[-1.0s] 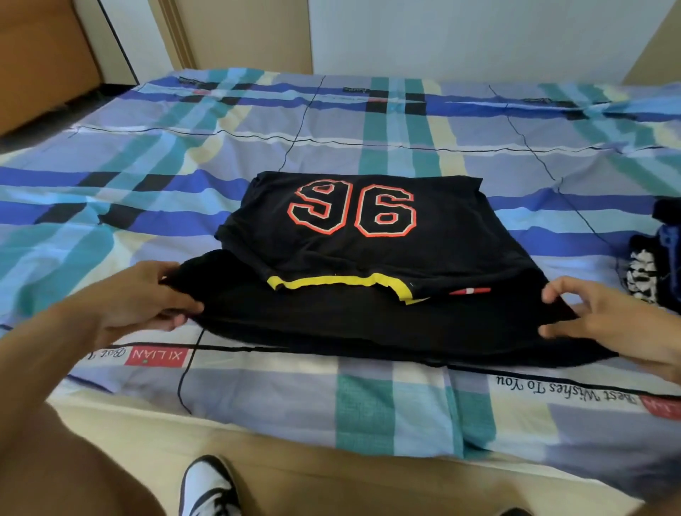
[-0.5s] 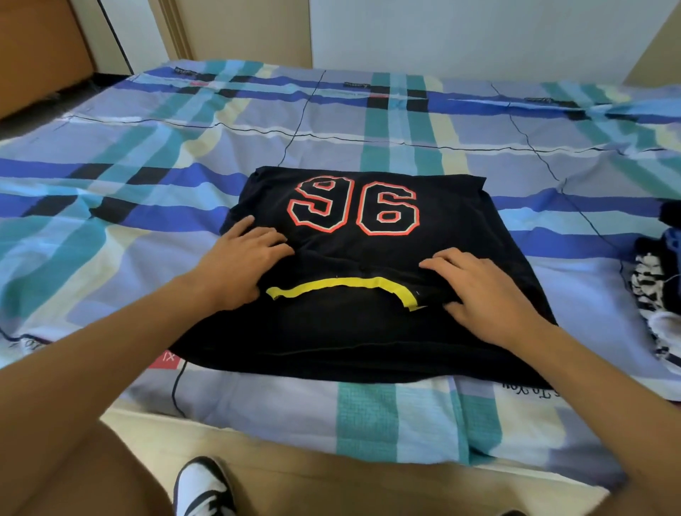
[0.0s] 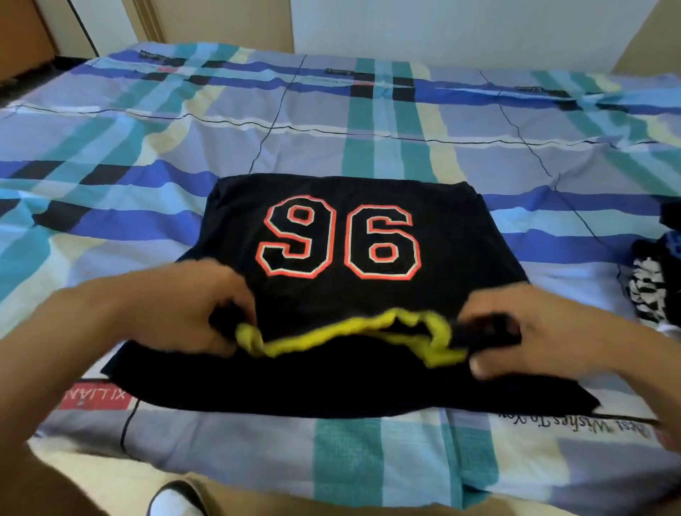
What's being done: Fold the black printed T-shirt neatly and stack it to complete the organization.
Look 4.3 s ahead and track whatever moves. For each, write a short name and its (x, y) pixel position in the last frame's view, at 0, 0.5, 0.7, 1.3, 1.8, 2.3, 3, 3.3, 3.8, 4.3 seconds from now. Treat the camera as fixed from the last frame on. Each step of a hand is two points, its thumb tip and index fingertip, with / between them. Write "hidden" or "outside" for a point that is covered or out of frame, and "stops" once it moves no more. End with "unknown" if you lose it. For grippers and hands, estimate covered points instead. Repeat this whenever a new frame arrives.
black printed T-shirt: (346, 293) (340, 295) (346, 286) (343, 277) (335, 301) (346, 339) (347, 328) (363, 321) (313, 307) (286, 321)
left hand: (233, 353)/(259, 331) (335, 254)/(330, 217) (315, 225)/(306, 191) (284, 194)/(285, 180) (257, 191)/(231, 180) (186, 383)/(203, 371) (255, 242)/(225, 251) (315, 245)/(300, 210) (418, 348)/(397, 283) (315, 174)/(351, 219)
right hand: (469, 377)/(460, 346) (439, 268)/(447, 236) (421, 238)/(432, 208) (437, 197)/(443, 184) (481, 216)/(513, 202) (535, 421)/(539, 398) (482, 273)/(499, 284) (487, 281)/(493, 266) (516, 320)/(503, 280) (323, 201)/(326, 163)

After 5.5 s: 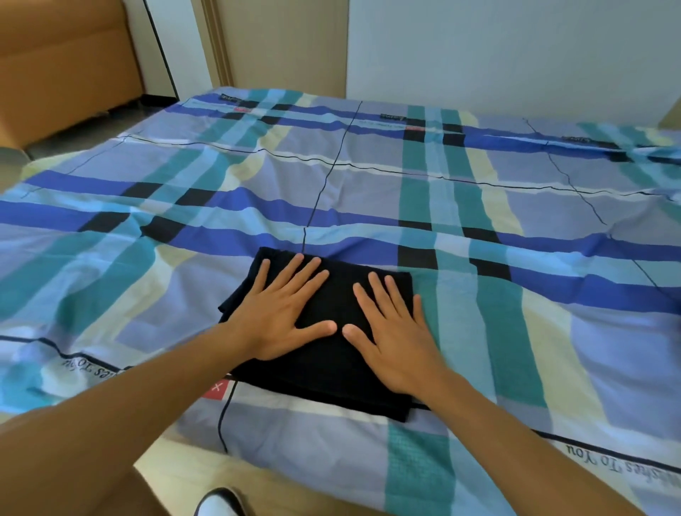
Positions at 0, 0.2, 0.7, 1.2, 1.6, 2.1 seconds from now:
black printed T-shirt: (325, 335) (322, 329) (327, 326) (464, 310) outside outside
left hand: (333, 320)/(325, 267) (298, 295)/(270, 256) (301, 305)/(297, 256) (450, 305)/(433, 250) outside outside
right hand: (347, 323)/(359, 281) (364, 327)/(381, 285) (380, 350)/(384, 295) (541, 316)/(536, 255) outside outside

